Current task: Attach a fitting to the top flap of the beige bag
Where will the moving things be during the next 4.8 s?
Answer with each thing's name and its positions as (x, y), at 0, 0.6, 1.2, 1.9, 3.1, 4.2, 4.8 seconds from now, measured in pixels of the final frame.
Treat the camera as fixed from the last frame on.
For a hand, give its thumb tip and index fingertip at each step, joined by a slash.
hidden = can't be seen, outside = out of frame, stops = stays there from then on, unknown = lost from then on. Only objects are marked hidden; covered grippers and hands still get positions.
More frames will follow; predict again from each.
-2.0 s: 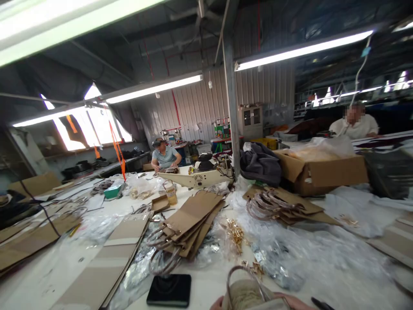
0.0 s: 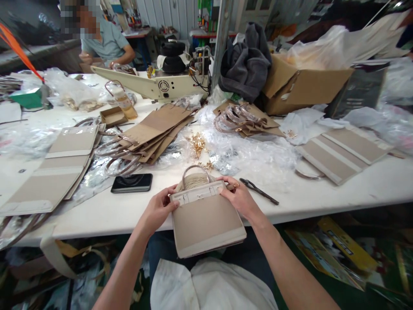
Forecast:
small metal fitting: hidden hidden hidden hidden hidden (233, 154) (233, 170)
right hand: (220, 189)/(217, 183) (220, 189)/(217, 183) (220, 189)/(217, 182) (223, 188)/(219, 179) (230, 153)/(230, 157) (234, 149)/(232, 148) (230, 167)/(229, 168)

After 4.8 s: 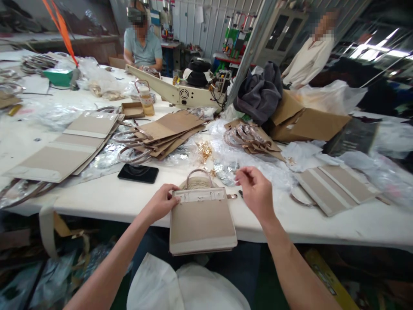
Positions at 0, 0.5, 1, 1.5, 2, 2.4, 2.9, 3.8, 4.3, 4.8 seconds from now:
small metal fitting: (237, 178) (197, 207) (197, 206) (203, 214) (202, 212) (202, 212) (201, 212) (196, 215) (205, 201) (198, 198)
left hand: (178, 199)/(179, 192) (182, 203)/(175, 195) (181, 205)/(178, 202) (195, 196)/(195, 184) (195, 202)/(200, 197) (196, 203)/(204, 199) (196, 206)/(201, 202) (196, 204)/(200, 204) (196, 203)/(195, 200) (195, 203)/(194, 197)
right hand: (235, 175)/(234, 176) (202, 209)/(200, 211) (202, 210)/(199, 211) (208, 216)/(205, 218) (208, 215)/(205, 216) (208, 215)/(205, 217) (208, 215)/(205, 217) (201, 214)/(197, 215) (208, 202)/(207, 205) (202, 199)/(195, 198)

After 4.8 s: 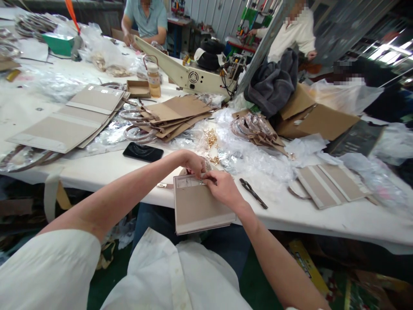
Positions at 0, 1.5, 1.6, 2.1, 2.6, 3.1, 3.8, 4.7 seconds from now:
right hand: (207, 181)/(201, 179) (209, 188)/(199, 181) (210, 188)/(199, 182) (211, 186)/(201, 178) (211, 186)/(201, 182) (209, 187)/(201, 184) (210, 188)/(201, 184) (243, 180)/(242, 176)

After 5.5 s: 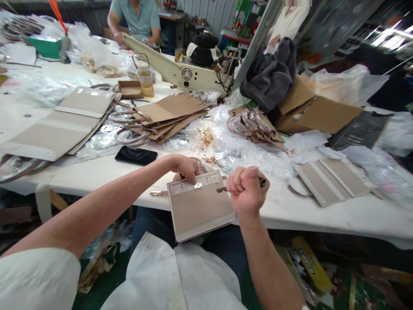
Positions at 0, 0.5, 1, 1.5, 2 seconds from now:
black metal hand tool: (242, 186) (213, 181) (210, 178) stops
right hand: (252, 167)/(245, 189) (212, 167)/(214, 183) (208, 163)/(211, 181) (213, 165)/(213, 183) (212, 164)/(213, 182)

